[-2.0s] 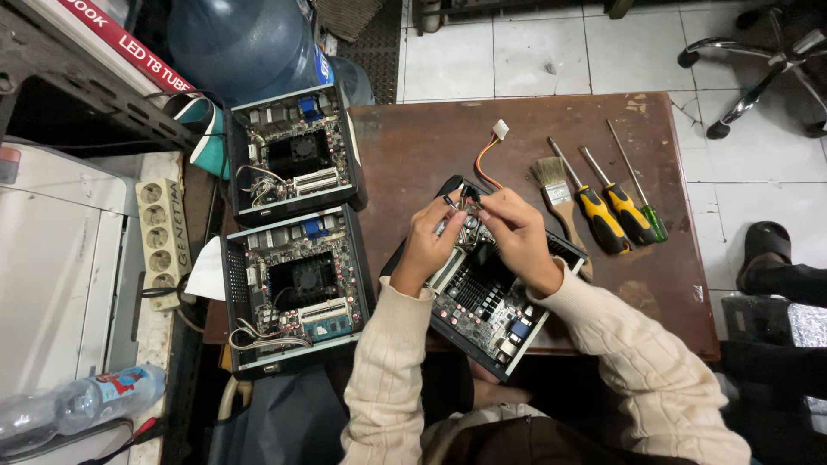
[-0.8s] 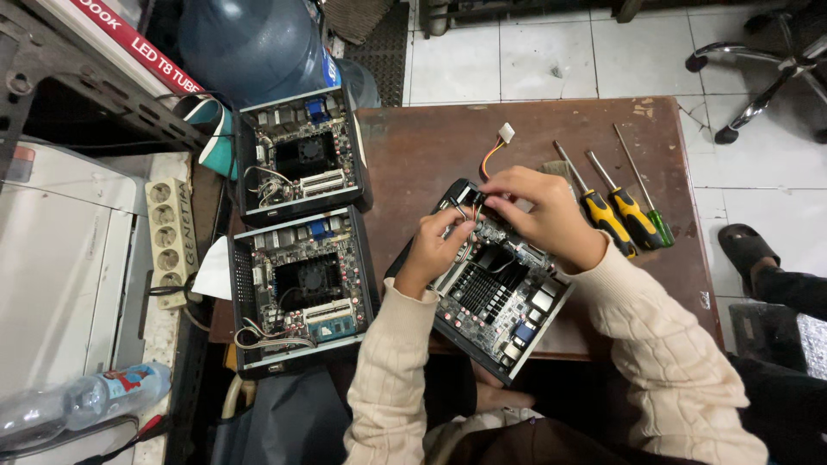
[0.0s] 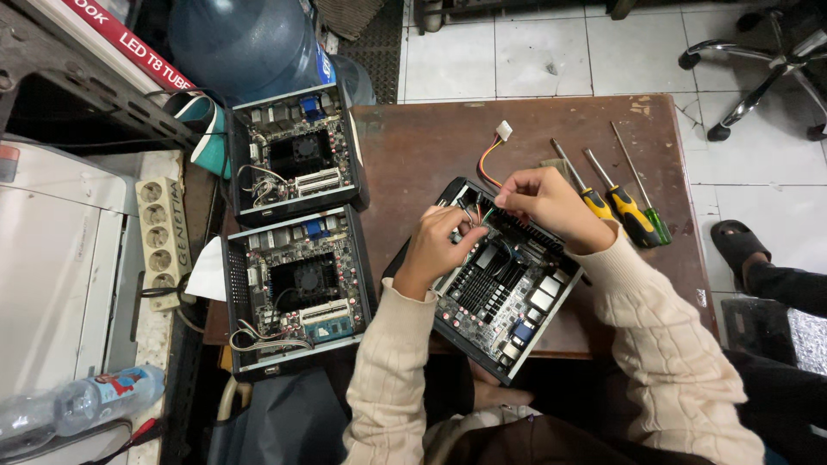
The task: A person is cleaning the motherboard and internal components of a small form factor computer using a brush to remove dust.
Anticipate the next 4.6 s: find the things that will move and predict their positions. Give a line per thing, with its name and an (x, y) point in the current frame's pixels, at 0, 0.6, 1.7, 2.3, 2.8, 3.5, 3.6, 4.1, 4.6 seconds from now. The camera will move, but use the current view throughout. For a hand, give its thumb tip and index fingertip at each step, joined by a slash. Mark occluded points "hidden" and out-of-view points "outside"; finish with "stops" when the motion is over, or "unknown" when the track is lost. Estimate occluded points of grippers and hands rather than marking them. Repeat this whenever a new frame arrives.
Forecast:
bundle of thin multicolored wires: (469, 214) (471, 214) (475, 214) (467, 220) (470, 217) (476, 220) (476, 221) (477, 223) (399, 204)
left hand: (485, 230)/(478, 223) (480, 229)/(482, 210) (480, 229)/(480, 209) (476, 224)/(477, 214) (461, 211)/(458, 207) (473, 217)/(471, 202) (473, 216)/(471, 201) (474, 218)/(473, 207) (405, 193)/(420, 190)
right hand: (502, 204)/(500, 206) (489, 202)/(491, 204) (487, 202)/(485, 203) (484, 202)/(481, 202) (477, 205)/(477, 208) (479, 201)/(477, 203) (478, 202)/(476, 204) (475, 209)/(475, 212) (515, 200)/(500, 177)

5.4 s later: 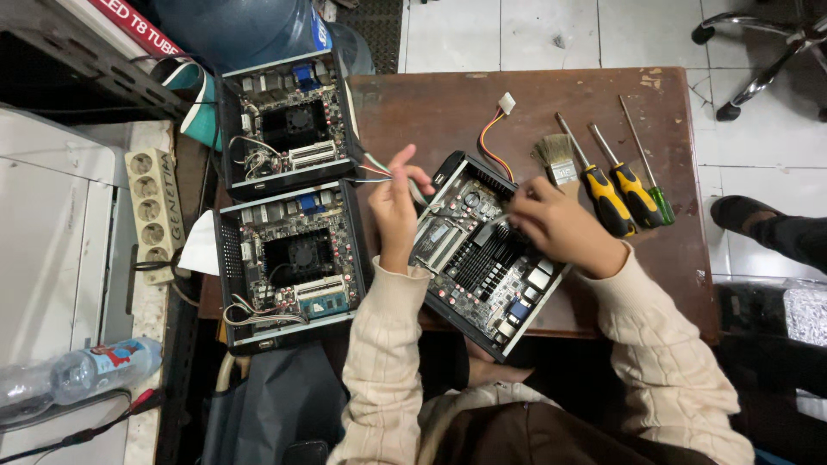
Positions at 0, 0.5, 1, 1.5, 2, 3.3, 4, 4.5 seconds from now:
bundle of thin multicolored wires: (398, 180) (404, 163) (412, 160) (475, 168) (475, 168) (475, 168) (482, 162) (484, 160)
left hand: (396, 170)/(417, 154) (423, 177)/(423, 156) (436, 180)/(426, 165) (459, 221)/(443, 163) (448, 234)/(442, 162) (457, 230)/(443, 161) (466, 193)/(466, 188) (472, 196)/(468, 187)
right hand: (513, 223)/(509, 217) (497, 174)/(491, 154) (467, 217)/(469, 205) (464, 215)/(478, 212) (473, 220)/(480, 220) (474, 206)/(486, 199) (476, 196)/(472, 184) (477, 193)/(467, 185)

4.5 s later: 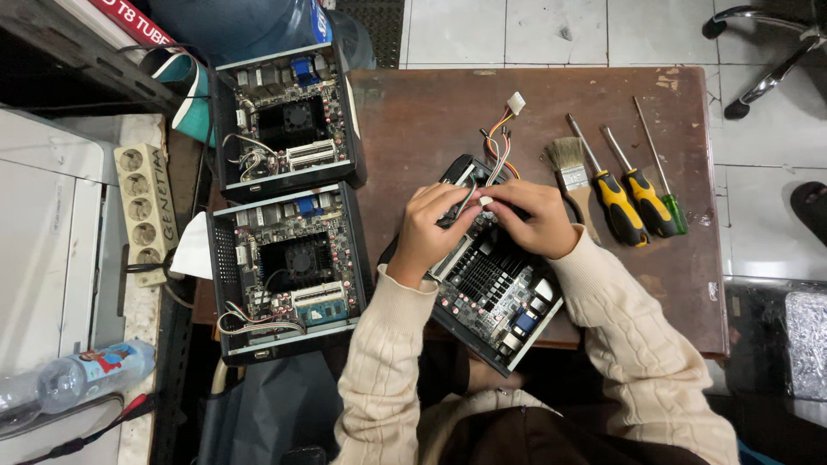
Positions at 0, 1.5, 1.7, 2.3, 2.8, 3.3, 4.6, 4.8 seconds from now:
right hand: (486, 203)/(476, 195) (484, 206)/(482, 197) (498, 191)/(489, 192) (494, 206)/(503, 217) (505, 213)/(494, 211) (508, 218)/(495, 212) (523, 197)/(507, 202) (508, 187)/(503, 179)

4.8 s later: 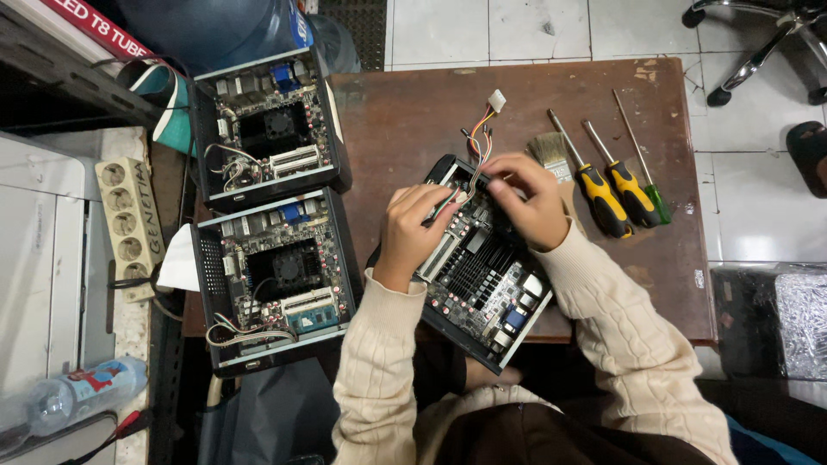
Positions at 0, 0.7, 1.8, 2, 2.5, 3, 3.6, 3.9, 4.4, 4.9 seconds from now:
open mini computer case with finned heatsink: (473, 265) (473, 265) (473, 265) (473, 265) (473, 265) (473, 265) (478, 232) stops
bundle of thin multicolored wires: (478, 169) (478, 172) (442, 173) (420, 175) (403, 172) (387, 193) (381, 223) (373, 234) (373, 238) (367, 239)
small white plastic connector: (461, 198) (521, 139) hidden hidden hidden hidden hidden hidden hidden hidden
left hand: (460, 203)/(455, 194) (461, 217)/(464, 189) (448, 201)/(434, 161) (434, 191)/(410, 148) (424, 185)/(409, 152) (402, 194)/(395, 182) (400, 219)/(385, 197) (390, 225)/(389, 205) (393, 226)/(391, 197) (389, 227)/(390, 198)
right hand: (488, 184)/(483, 176) (526, 145)/(530, 134) (518, 166)/(518, 164) (516, 162)/(516, 159) (568, 183)/(561, 172) (528, 338)/(555, 288) (552, 274)/(555, 217) (556, 260)/(551, 209) (554, 254)/(549, 214) (557, 259)/(559, 223)

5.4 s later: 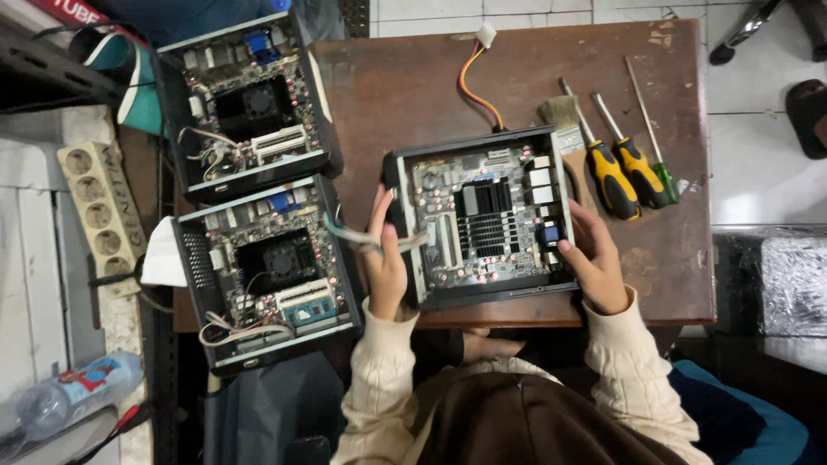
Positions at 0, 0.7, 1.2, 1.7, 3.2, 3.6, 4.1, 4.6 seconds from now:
open mini computer case with finned heatsink: (478, 220) (478, 235) (461, 248) (470, 245) (477, 231) stops
yellow and black screwdriver: (601, 158) (601, 158) (601, 158) (601, 158) (601, 158) (601, 158) (749, 193) (593, 135)
bundle of thin multicolored wires: (363, 238) (439, 300) (503, 365) (518, 346) (469, 284) stops
left hand: (387, 227)/(389, 194) (433, 331)/(447, 320) (530, 377)/(530, 375) (515, 376)/(518, 372) (481, 344)/(451, 314) (428, 300)/(417, 240) (502, 152)/(513, 126) (491, 172)/(501, 137)
right hand: (559, 242)/(568, 206) (534, 329)/(572, 275) (530, 293)/(551, 234) (546, 271)/(556, 213) (624, 227)/(632, 207) (603, 215)/(637, 196) (813, 212)/outside (579, 124)/(626, 102)

